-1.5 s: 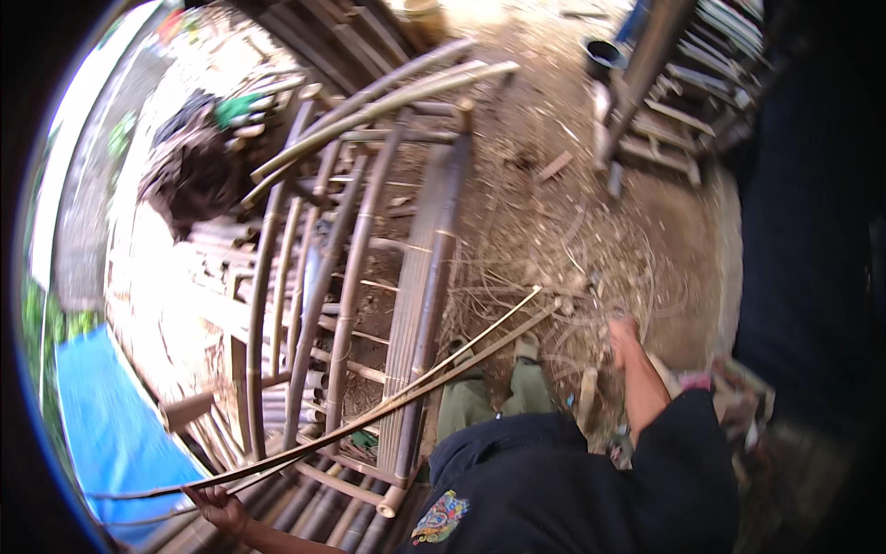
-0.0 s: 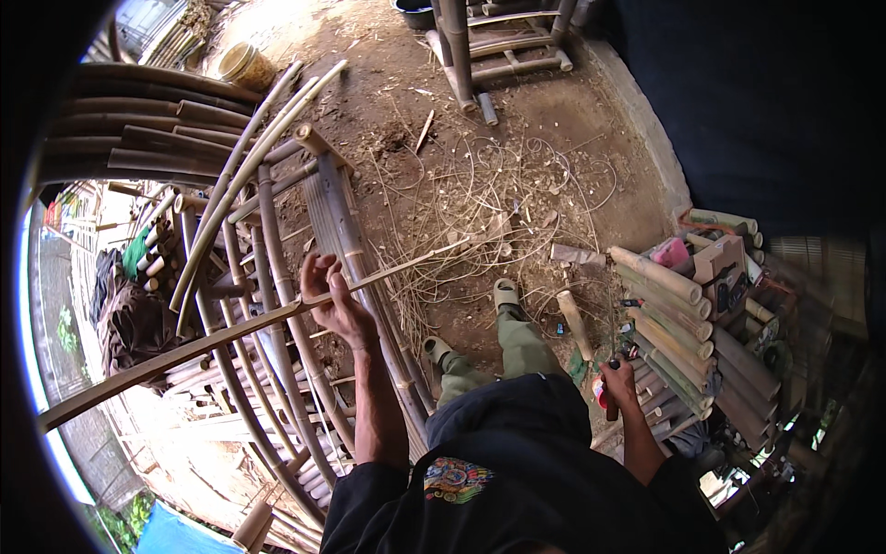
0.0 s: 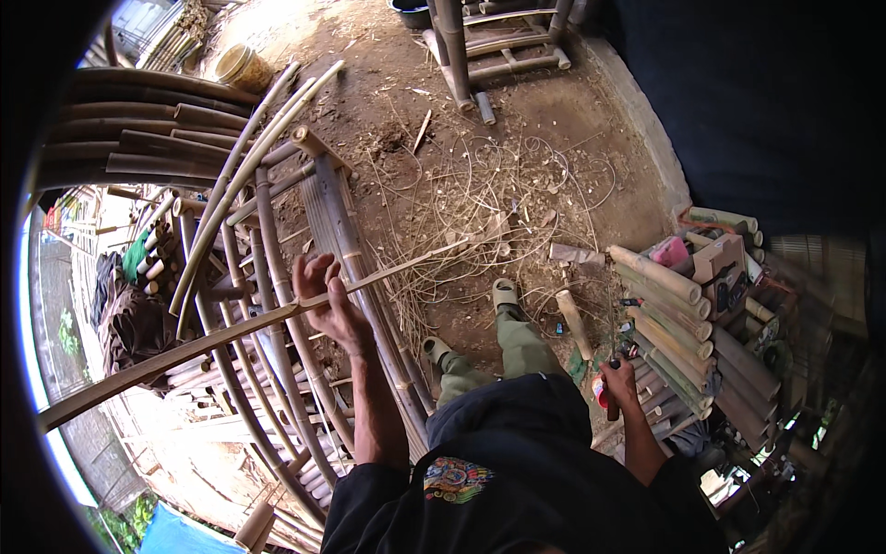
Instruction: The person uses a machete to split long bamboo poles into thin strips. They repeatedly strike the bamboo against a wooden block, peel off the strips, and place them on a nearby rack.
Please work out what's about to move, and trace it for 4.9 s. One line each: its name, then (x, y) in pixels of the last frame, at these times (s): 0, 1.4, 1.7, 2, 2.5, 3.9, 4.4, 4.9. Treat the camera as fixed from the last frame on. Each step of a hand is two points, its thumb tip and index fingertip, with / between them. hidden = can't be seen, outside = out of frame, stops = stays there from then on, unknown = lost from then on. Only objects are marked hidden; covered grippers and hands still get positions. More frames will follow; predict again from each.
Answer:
machete: (612, 346) (479, 307) (490, 268) (442, 256) (433, 236) (471, 232) (471, 234) (489, 249)
long bamboo strip: (288, 310) (388, 406) (398, 288) (446, 235) (443, 235) hidden hidden (408, 261)
left hand: (325, 280)/(301, 258) outside/(282, 527) (338, 315)/(357, 299) (417, 262)/(423, 258) (413, 257)/(430, 244) unknown
right hand: (600, 363)/(606, 368) (500, 338)/(513, 343) (502, 291)/(512, 297) (470, 271)/(479, 274) (457, 258)/(466, 263) (481, 246)/(486, 252) (481, 249)/(487, 257) (489, 253)/(491, 250)

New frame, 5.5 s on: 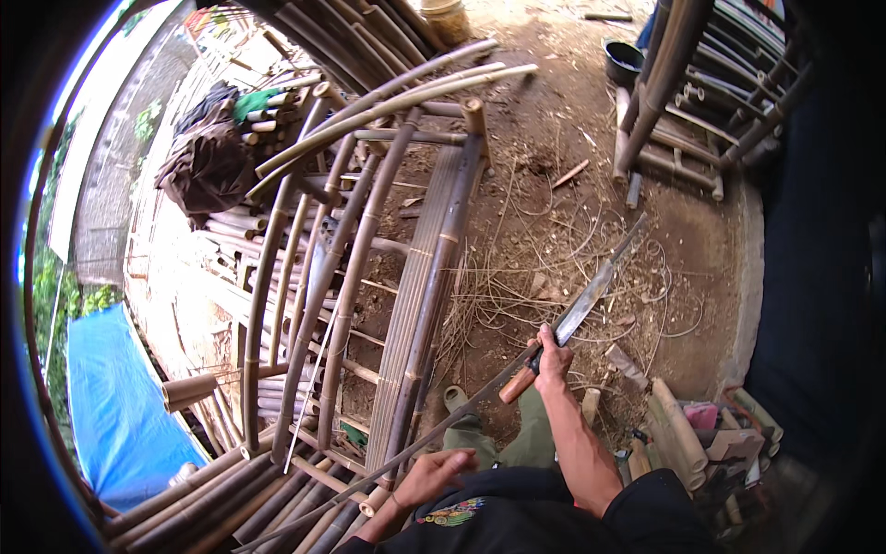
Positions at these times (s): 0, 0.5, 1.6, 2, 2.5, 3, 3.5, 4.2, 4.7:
machete: (583, 303) (424, 311) (338, 381) (453, 158) (484, 112) (576, 82) (357, 343) (362, 364) (389, 335)
long bamboo strip: (478, 397) (381, 369) (360, 366) (412, 363) (439, 331) (438, 322) (363, 334) (377, 349) (396, 353)
left hand: (463, 457)/(470, 448) (371, 445)/(385, 436) (347, 468)/(349, 451) (354, 496)/(357, 489) (348, 498)/(351, 500) (334, 489)/(337, 494) (348, 412)/(362, 388) (357, 450)/(368, 423) (357, 471)/(367, 447)
right hand: (543, 325)/(539, 335) (434, 356)/(466, 340) (361, 410)/(395, 372) (470, 214)/(524, 218) (504, 162)/(548, 170) (599, 135)/(638, 128) (388, 395)/(438, 364) (390, 391)/(437, 360) (414, 393)/(456, 361)

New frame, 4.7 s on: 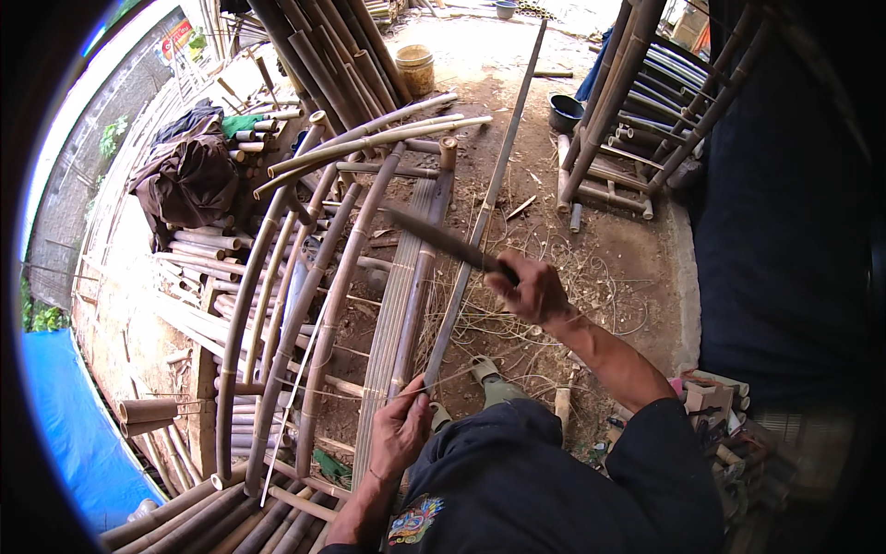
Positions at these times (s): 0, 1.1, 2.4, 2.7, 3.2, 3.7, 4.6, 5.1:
machete: (461, 251) (597, 111) (468, 232) (540, 165) (672, 125) (453, 283) (562, 164) (639, 120)
long bamboo strip: (468, 263) (508, 300) (466, 273) (496, 279) (498, 296) (477, 259) (508, 281) (523, 298)
left hand: (426, 395)/(428, 374) (378, 500)/(386, 494) (421, 396)/(440, 374) (408, 448)/(428, 429) (349, 511)/(375, 504) (451, 341)/(459, 326) (422, 448)/(428, 436) (377, 486)/(383, 474)
right hand: (492, 282)/(504, 275) (614, 143)/(619, 156) (499, 256)/(519, 250) (556, 196)/(571, 206) (674, 141)/(670, 171) (482, 306)/(505, 286) (579, 197)/(592, 203) (651, 154)/(656, 166)

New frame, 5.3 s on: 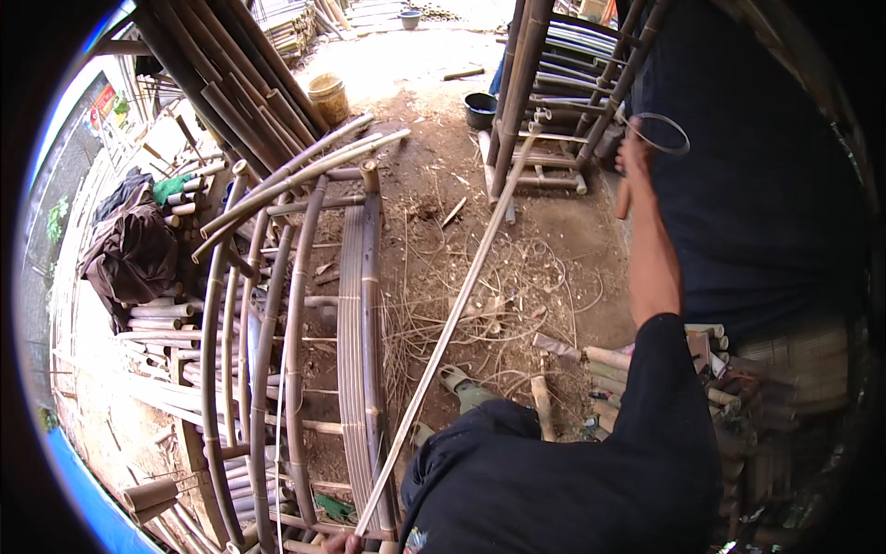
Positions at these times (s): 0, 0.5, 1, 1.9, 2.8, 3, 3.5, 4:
machete: (626, 125) (410, 283) (413, 261) (344, 326) (381, 279) (428, 173) (555, 91) (395, 279)
long bamboo strip: (454, 314) (164, 311) (345, 367) (346, 333) (395, 335) (403, 321) (427, 332) (385, 299)
left hand: (355, 539)/(358, 526) (214, 320)/(201, 299) (390, 393)/(367, 370) (361, 400)/(360, 392) (376, 505)/(375, 498) (372, 523)/(371, 522) outside (390, 370)/(386, 356)
right hand: (631, 116)/(616, 143) (408, 321)/(408, 328) (388, 279)/(390, 290) (366, 342)/(395, 324) (411, 294)/(430, 269) (451, 192)/(476, 192) (547, 91)/(567, 105) (427, 300)/(450, 297)

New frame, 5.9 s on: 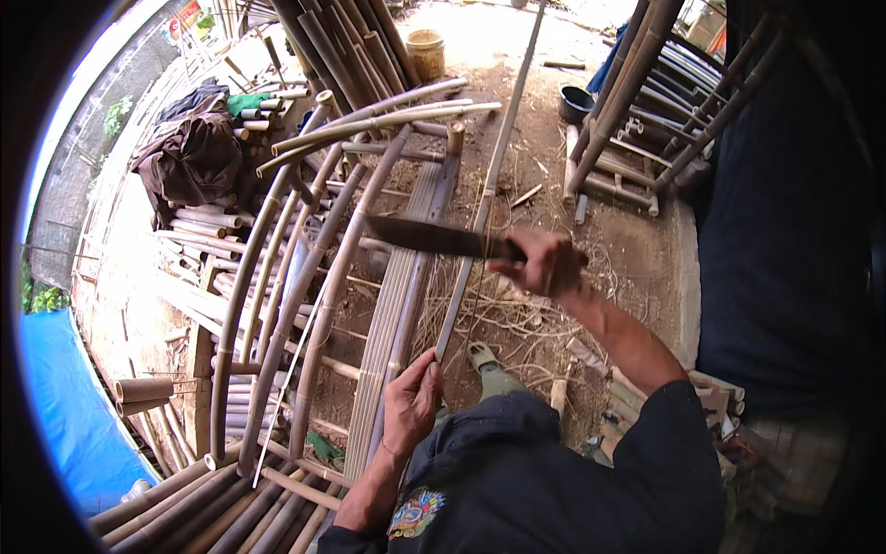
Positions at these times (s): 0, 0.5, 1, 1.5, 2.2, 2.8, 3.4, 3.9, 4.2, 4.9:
machete: (454, 241) (571, 114) (579, 175) (540, 146) (487, 215) (438, 287) (447, 228) (439, 292) (532, 160) (637, 130)
long bamboo strip: (471, 256) (479, 258) (473, 249) (488, 289) (461, 264) (456, 248) (456, 222) (487, 209) (496, 232) (514, 257)
left hand: (436, 374)/(440, 359) (380, 439)/(387, 455) (423, 382)/(432, 390) (436, 408)/(449, 400) (435, 408)/(430, 390) (427, 364)/(432, 345) (412, 347)/(438, 326) (448, 341)/(455, 317) (435, 401)/(442, 380) (420, 474)/(426, 472)
right hand: (504, 244)/(522, 235) (589, 140)/(607, 154) (558, 195)/(562, 205) (528, 177)/(538, 200) (511, 238)/(538, 237) (463, 316)/(493, 297) (486, 261)/(516, 238) (483, 282)/(509, 251) (549, 197)/(569, 201) (635, 134)/(631, 154)

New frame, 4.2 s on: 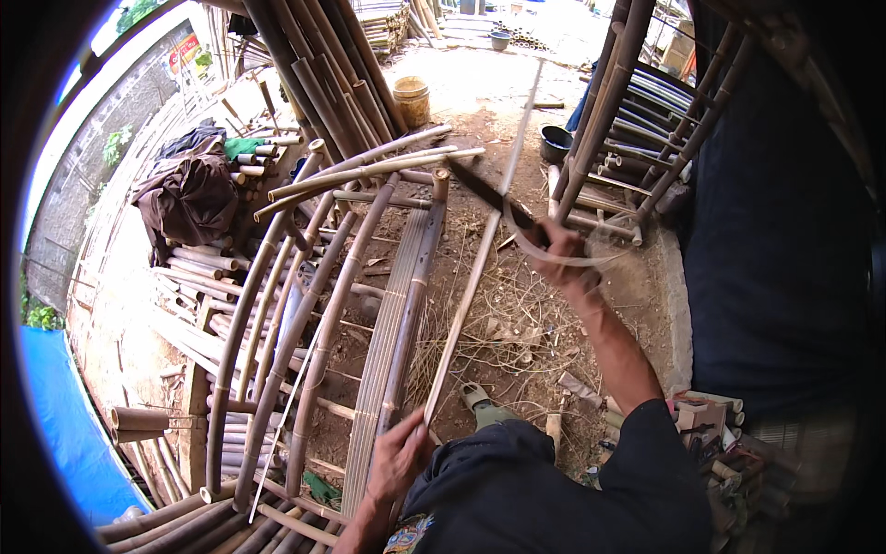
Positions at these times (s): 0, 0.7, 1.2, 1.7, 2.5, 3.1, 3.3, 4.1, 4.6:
machete: (505, 206) (606, 167) (446, 281) (496, 210) (566, 184) (470, 216) (523, 146) (395, 291) (379, 267)
long bamboo strip: (475, 274) (497, 298) (459, 257) (458, 286) (492, 303) (459, 263) (474, 259) (348, 374) (371, 397)
left hand: (425, 431)/(431, 413) (415, 505)/(422, 503) (455, 359)/(450, 352) (385, 468)/(387, 462) (367, 479)/(378, 495) (460, 311)/(472, 326) (465, 343)/(475, 354) (245, 541)/(255, 527) outside
right hand: (522, 239)/(543, 241) (604, 171)/(602, 191) (476, 288)/(496, 282) (520, 232)/(540, 233) (550, 189)/(546, 205) (506, 203)/(515, 211) (526, 162)/(530, 189) (386, 300)/(393, 309) (375, 280)/(382, 283)

